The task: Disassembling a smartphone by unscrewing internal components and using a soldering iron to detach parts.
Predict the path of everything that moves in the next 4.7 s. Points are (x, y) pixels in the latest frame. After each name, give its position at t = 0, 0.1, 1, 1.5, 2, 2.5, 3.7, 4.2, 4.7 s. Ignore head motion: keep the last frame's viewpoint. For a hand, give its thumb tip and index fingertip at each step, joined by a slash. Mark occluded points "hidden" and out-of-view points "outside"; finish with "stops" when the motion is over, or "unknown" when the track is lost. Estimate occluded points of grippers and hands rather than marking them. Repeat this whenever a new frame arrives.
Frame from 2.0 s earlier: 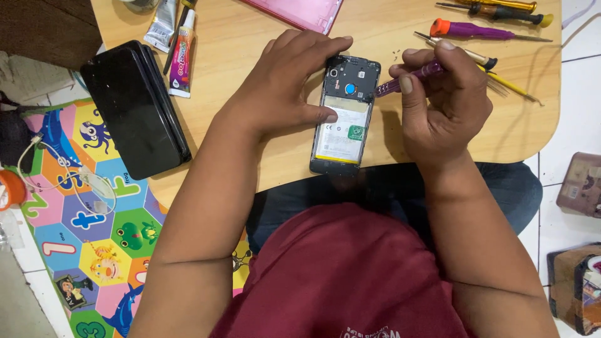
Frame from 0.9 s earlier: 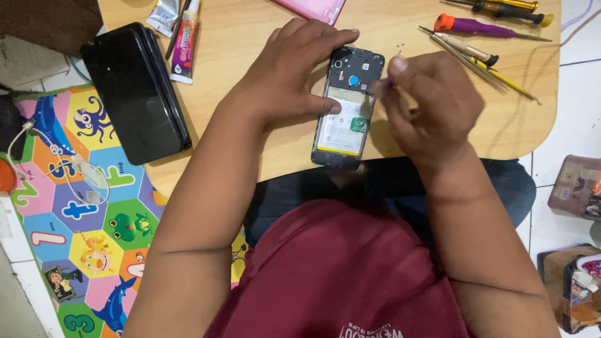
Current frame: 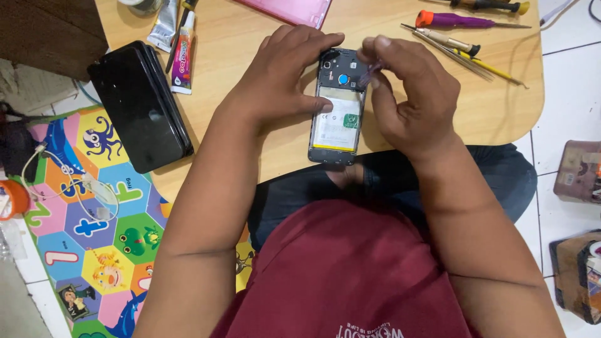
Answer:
purple metal precision screwdriver: (374, 69) (376, 70) (380, 71) (380, 68) (378, 70) (408, 57) (472, 62) (472, 71) (473, 69)
left hand: (322, 111)/(339, 40) (321, 113)/(338, 41) (322, 115)/(341, 43) (322, 114)/(339, 45) (322, 113)/(341, 44) (322, 110)/(338, 50) (352, 69)/(350, 63) (381, 57)/(377, 53) (349, 33)/(344, 34)
right hand: (376, 75)/(378, 43) (355, 80)/(374, 49) (375, 73)/(377, 52) (364, 75)/(379, 52) (371, 70)/(377, 53) (401, 55)/(435, 25) (487, 51)/(532, 31) stops

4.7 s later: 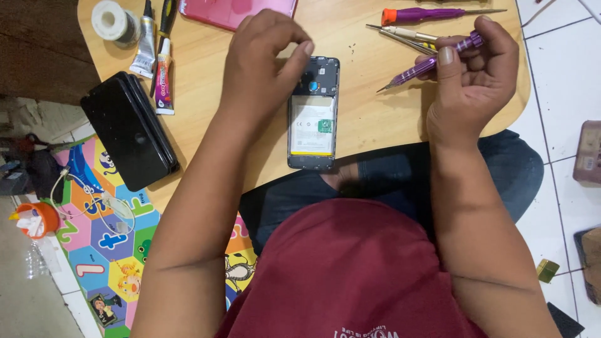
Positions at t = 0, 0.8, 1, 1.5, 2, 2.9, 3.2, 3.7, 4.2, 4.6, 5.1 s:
purple metal precision screwdriver: (433, 62) (369, 64) (368, 67) (370, 63) (377, 53) (357, 46) (359, 49) (353, 49) (346, 52) (348, 53) (340, 53)
left hand: (306, 45)/(302, 47) (294, 77)/(294, 56) (293, 79)/(293, 56) (284, 72)/(291, 53) (286, 75)/(292, 55) (286, 80)/(292, 57) stops
right hand: (446, 47)/(480, 23) (376, 62)/(394, 34) (374, 65)/(385, 37) (376, 63)/(391, 35) (389, 52)/(407, 24) (369, 45)/(378, 17) (369, 49)/(379, 19) (354, 45)/(357, 21) (351, 47)/(352, 29) (356, 45)/(358, 20) (333, 51)/(330, 36)

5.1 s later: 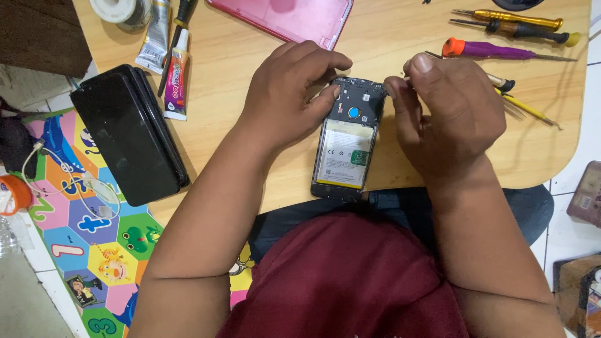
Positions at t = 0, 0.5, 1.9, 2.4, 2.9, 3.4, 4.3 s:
purple metal precision screwdriver: (408, 80) (402, 86) (412, 89) (416, 89) (416, 90) (416, 86) (440, 95)
right hand: (394, 69)/(410, 64) (401, 82)/(404, 63) (412, 79)/(425, 67) (418, 78)/(435, 65) (425, 90)/(428, 65) (417, 90)/(423, 65) (449, 81)/(489, 67)

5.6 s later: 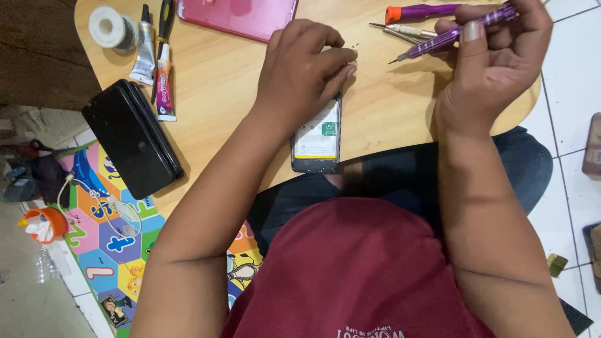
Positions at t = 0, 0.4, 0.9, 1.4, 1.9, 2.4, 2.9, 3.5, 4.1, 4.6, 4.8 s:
purple metal precision screwdriver: (454, 36) (457, 40) (448, 40) (351, 50) (339, 51) (325, 67) (309, 71) (321, 67) (318, 62) stops
left hand: (351, 65)/(351, 57) (358, 66)/(358, 52) (281, 46)/(285, 46) (291, 87)/(292, 70) stops
right hand: (474, 21)/outside (475, 22)/outside (468, 22)/(499, 1) (349, 50)/(366, 17) (342, 49)/(353, 17) (320, 63)/(315, 47) (314, 67)/(298, 50) (318, 62)/(313, 41) (329, 68)/(307, 36) (329, 71)/(305, 44) (340, 66)/(310, 39)

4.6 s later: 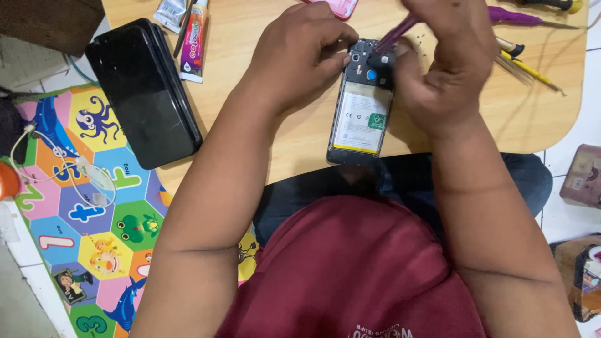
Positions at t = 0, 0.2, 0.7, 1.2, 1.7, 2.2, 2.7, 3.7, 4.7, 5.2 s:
purple metal precision screwdriver: (400, 30) (405, 27) (406, 27) (407, 26) (404, 28) (405, 24) (403, 34) (399, 30) (420, 24) (489, 25)
left hand: (341, 56)/(349, 38) (342, 55)/(350, 38) (342, 53)/(350, 38) (338, 40)/(344, 20) (341, 41)/(346, 25) (339, 45)/(344, 28) (341, 45)/(344, 30) (346, 69)/(353, 37) (351, 74)/(358, 43) (368, 63)/(360, 57)
right hand: (402, 45)/(403, 3) (418, 41)/outside (412, 41)/(410, 3) (411, 25)/outside (403, 39)/outside (388, 37)/(405, 2) (385, 34)/outside (387, 39)/outside (405, 25)/outside (481, 22)/outside

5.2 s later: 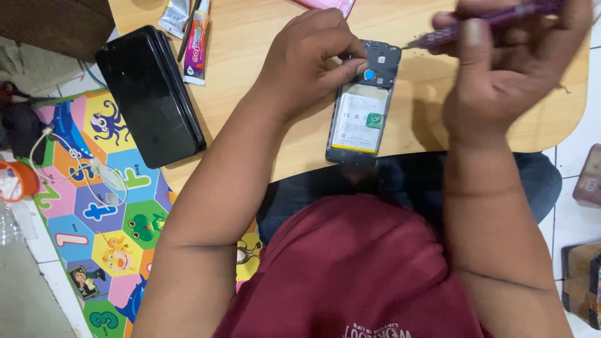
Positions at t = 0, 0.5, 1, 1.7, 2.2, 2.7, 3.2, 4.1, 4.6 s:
purple metal precision screwdriver: (484, 24) (532, 55) (526, 57) (526, 57) (524, 55) (533, 53) (527, 47) (509, 56) (519, 60)
left hand: (364, 65)/(356, 59) (422, 53)/(414, 50) (421, 52)/(419, 42) outside/(495, 337) outside (471, 212)/(475, 210) (350, 55)/(362, 19) (346, 60)/(354, 36) (342, 94)/(350, 68)
right hand: (477, 21)/outside (534, 43)/outside (528, 47)/outside (529, 44)/outside (529, 40)/outside (541, 38)/outside (532, 38)/outside (517, 45)/(567, 10) (531, 44)/(574, 11)

